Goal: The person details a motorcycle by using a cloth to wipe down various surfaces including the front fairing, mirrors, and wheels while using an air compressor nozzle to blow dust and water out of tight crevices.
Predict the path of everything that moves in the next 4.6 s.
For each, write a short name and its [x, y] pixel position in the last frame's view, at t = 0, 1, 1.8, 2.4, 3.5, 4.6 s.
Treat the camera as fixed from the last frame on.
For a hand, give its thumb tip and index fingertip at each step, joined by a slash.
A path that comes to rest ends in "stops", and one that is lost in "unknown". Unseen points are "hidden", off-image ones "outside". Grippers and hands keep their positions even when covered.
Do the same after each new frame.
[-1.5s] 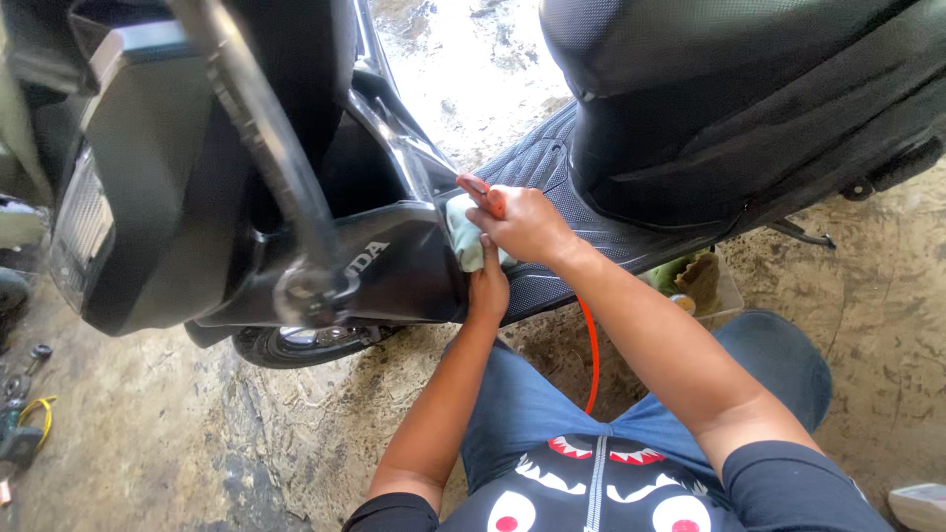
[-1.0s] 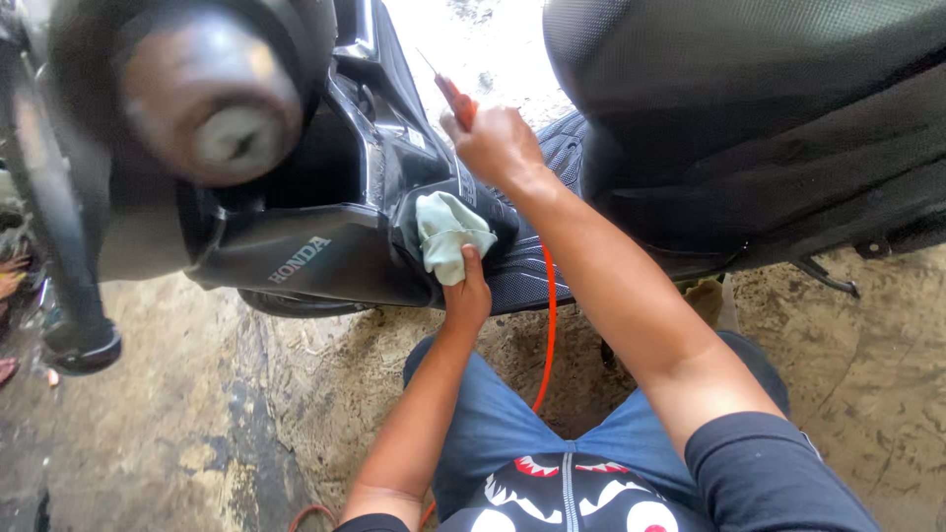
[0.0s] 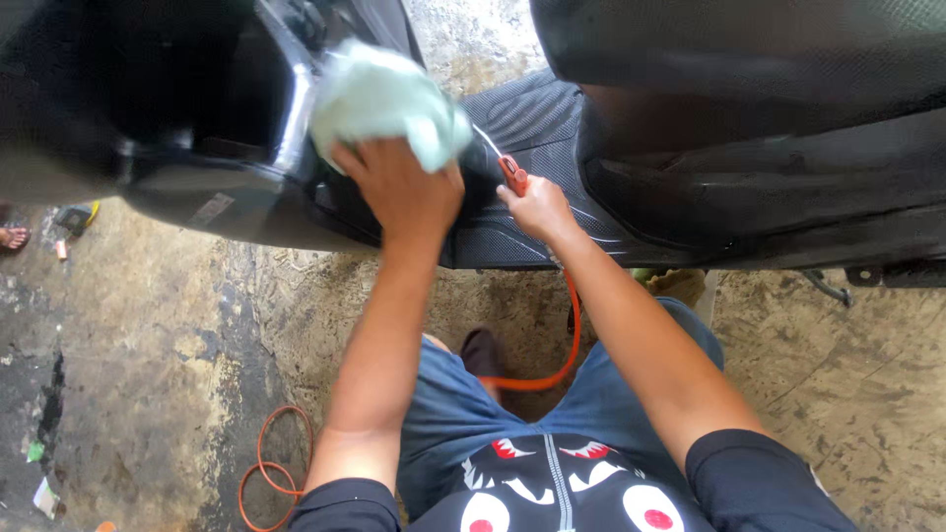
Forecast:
light green cloth: [387, 103] [466, 229] [527, 192] [531, 164] [522, 191] [509, 136]
orange air blow gun: [511, 173] [450, 277] [587, 251] [588, 251] [486, 142] [576, 195]
orange air hose: [562, 372] [513, 376] [557, 399] [559, 388] [541, 347] [575, 398]
left hand: [439, 140]/[403, 105] [488, 253]/[465, 228] [572, 224]/[584, 178] [562, 160]/[546, 123] [556, 222]/[528, 182] [572, 117]/[554, 94]
right hand: [496, 187]/[511, 185] [447, 293]/[462, 279] [571, 262]/[588, 270] [573, 256]/[589, 265] [473, 156]/[488, 157] [561, 206]/[578, 220]

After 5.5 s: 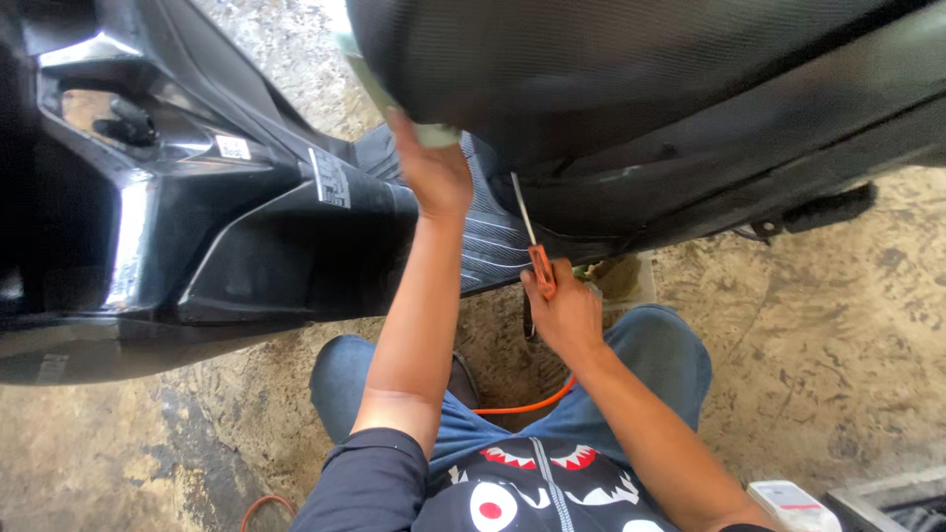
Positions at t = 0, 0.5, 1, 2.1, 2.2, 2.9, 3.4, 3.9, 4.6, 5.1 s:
light green cloth: [387, 100] [518, 225] [504, 218] [799, 170] [772, 205] [743, 151] [553, 177] [394, 131] [395, 86] [405, 79]
orange air blow gun: [541, 267] [720, 288] [674, 287] [817, 271] [770, 299] [791, 264] [662, 263] [528, 272] [494, 252] [486, 206]
orange air hose: [532, 406] [583, 395] [581, 408] [624, 400] [618, 404] [601, 370] [551, 376] [517, 406] [486, 393] [486, 371]
left hand: [428, 129]/[446, 122] [542, 232]/[534, 207] [521, 224]/[528, 204] [833, 244]/[859, 176] [789, 243]/[806, 180] [713, 165]/[723, 110] [607, 201]/[611, 155] [432, 130]/[443, 111] [366, 87]/[393, 65] [381, 66]/[407, 49]
right hand: [528, 274]/[548, 272] [667, 284]/[677, 278] [624, 296]/[639, 290] [777, 264]/[802, 246] [739, 282]/[772, 260] [730, 262]/[761, 234] [613, 267]/[629, 257] [505, 284]/[521, 279] [467, 260]/[477, 231] [462, 220]/[486, 216]

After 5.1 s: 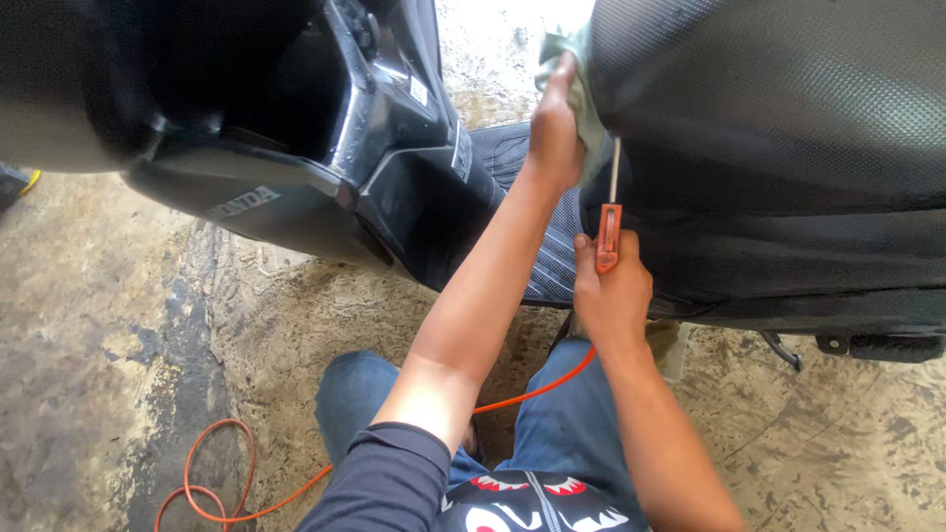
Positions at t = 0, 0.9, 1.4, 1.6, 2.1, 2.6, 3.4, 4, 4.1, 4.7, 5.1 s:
light green cloth: [573, 92] [400, 153] [414, 151] [415, 168] [447, 243] [446, 263] [513, 208] [545, 191] [512, 237] [517, 270] [593, 286]
orange air blow gun: [608, 236] [439, 131] [442, 91] [444, 95] [492, 225] [541, 214] [571, 269] [590, 368] [606, 380] [593, 386] [750, 427]
orange air hose: [544, 389] [543, 421] [536, 338] [520, 344] [531, 408] [528, 399] [542, 430] [521, 496] [518, 489] [523, 526] [588, 498]
left hand: [561, 72]/[587, 66] [353, 147]/[378, 113] [361, 144]/[378, 103] [371, 170]/[400, 138] [398, 210]/[432, 194] [392, 233]/[438, 225] [483, 175]/[508, 171] [553, 237]/[557, 221] [518, 251]/[522, 237] [523, 314]/[535, 297] [613, 333]/[623, 318]
right hand: [580, 239]/[600, 246] [423, 159]/[461, 153] [422, 114]/[445, 107] [423, 123]/[431, 84] [473, 239]/[493, 235] [520, 224]/[532, 237] [555, 280]/[566, 285] [582, 365]/[598, 369] [579, 373]/[587, 378] [571, 387]/[581, 392] [715, 404]/[722, 412]

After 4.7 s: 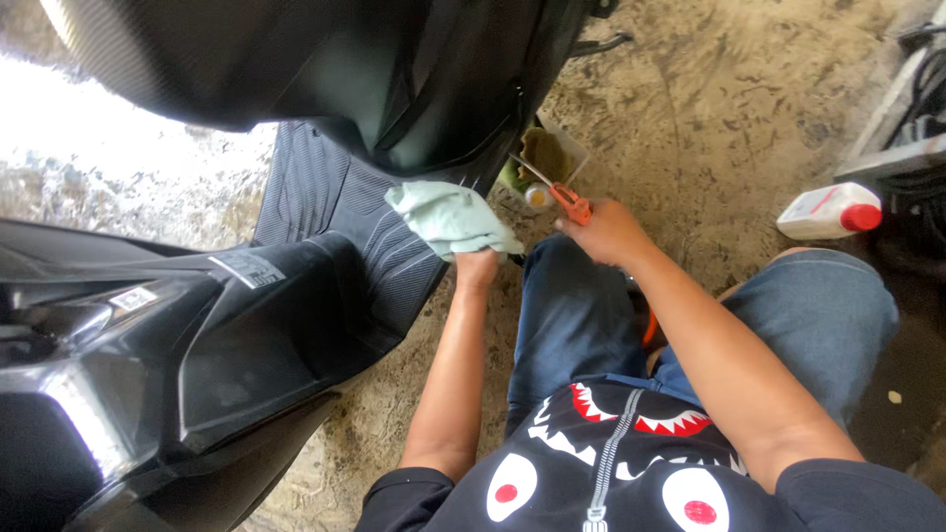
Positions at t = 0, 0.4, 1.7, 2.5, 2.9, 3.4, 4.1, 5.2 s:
light green cloth: [451, 217] [484, 155] outside outside outside outside outside [600, 76]
orange air blow gun: [569, 202] [656, 84] outside outside outside outside [750, 23] [759, 3]
orange air hose: [650, 328] [647, 255] [794, 48] [756, 145] [768, 114] [797, 115] [757, 157] [728, 186]
left hand: [491, 234]/[482, 216] [534, 161]/[525, 145] outside outside outside outside outside [608, 99]/[603, 38]
right hand: [558, 222]/[571, 216] [622, 103]/[634, 101] outside outside outside outside [722, 21]/[718, 37] [725, 9]/[720, 42]

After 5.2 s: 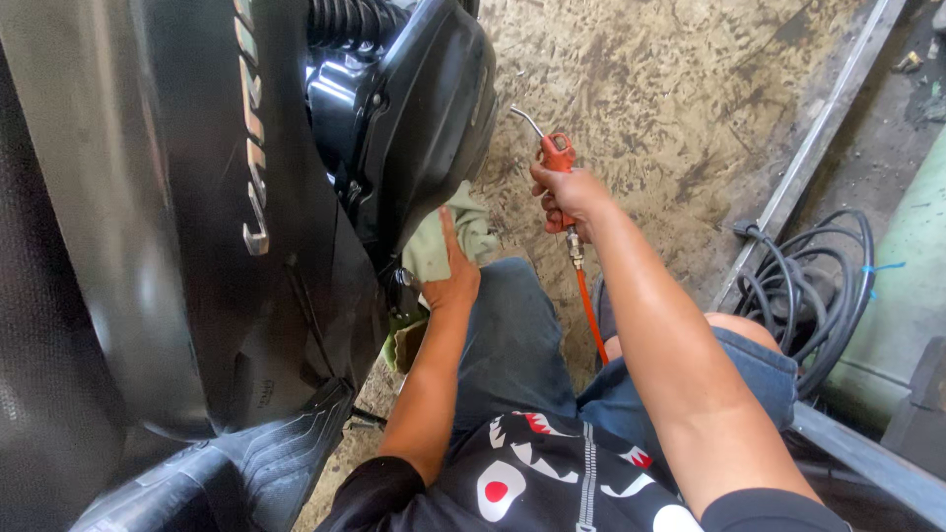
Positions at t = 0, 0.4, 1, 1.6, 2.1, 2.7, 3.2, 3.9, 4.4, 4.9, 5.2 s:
light green cloth: [451, 236] [457, 245] [465, 241] [518, 252] [456, 236] [398, 163] [420, 211] outside [442, 150] outside [574, 353]
orange air blow gun: [556, 157] [547, 179] [545, 206] [551, 170] [516, 178] [515, 182] [517, 144] [520, 162] [750, 105] outside [919, 350]
orange air hose: [590, 313] [627, 286] [624, 310] [619, 338] [615, 332] [600, 353] [575, 343] [547, 358] [797, 442] outside outside
left hand: [467, 250]/[440, 207] [464, 259]/[433, 227] [473, 263]/[443, 229] [505, 268]/[457, 215] [410, 236]/[443, 197] [427, 129]/[415, 128] [475, 208]/[464, 189] [407, 120]/[391, 108] [549, 35]/[520, 31] outside [695, 333]/[613, 258]
right hand: [530, 168]/[538, 191] [528, 205]/[545, 221] [533, 231]/[547, 241] [534, 190]/[541, 182] [496, 206]/[501, 193] [491, 205]/[500, 184] [485, 172]/[487, 147] [489, 180]/[492, 162] [675, 133]/[686, 117] [913, 209]/[889, 196] [881, 436]/[884, 388]

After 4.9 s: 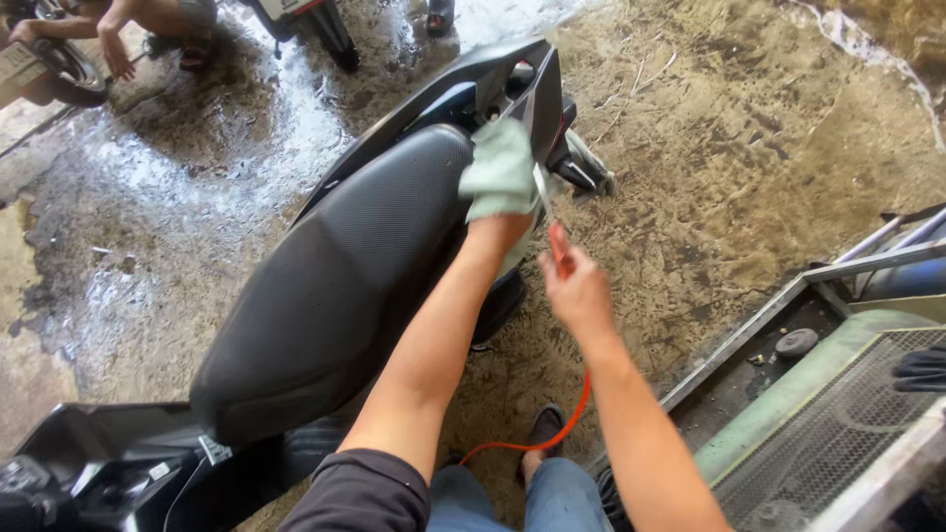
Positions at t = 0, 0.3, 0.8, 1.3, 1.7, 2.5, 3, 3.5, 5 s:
light green cloth: [500, 174] [476, 273] [478, 305] [307, 326] [431, 309] [392, 357] [413, 344] [442, 373] outside
orange air blow gun: [559, 247] [555, 311] [532, 351] [426, 372] [545, 426] [508, 347] [516, 334] [486, 369] outside
orange air hose: [553, 439] [579, 486] outside outside outside [602, 489] [601, 428] [584, 397] outside
left hand: [530, 180]/[526, 156] [506, 282]/[495, 255] [475, 274]/[471, 270] [336, 329]/[346, 312] [518, 310]/[509, 295] [448, 380]/[447, 353] [454, 344]/[431, 317] [443, 415]/[430, 394] outside
right hand: [540, 256]/[553, 264] [535, 324]/[553, 331] [514, 367]/[536, 367] [416, 396]/[441, 391] [519, 436]/[540, 437] [507, 369]/[525, 363] [508, 356]/[502, 342] [485, 393]/[487, 383] outside

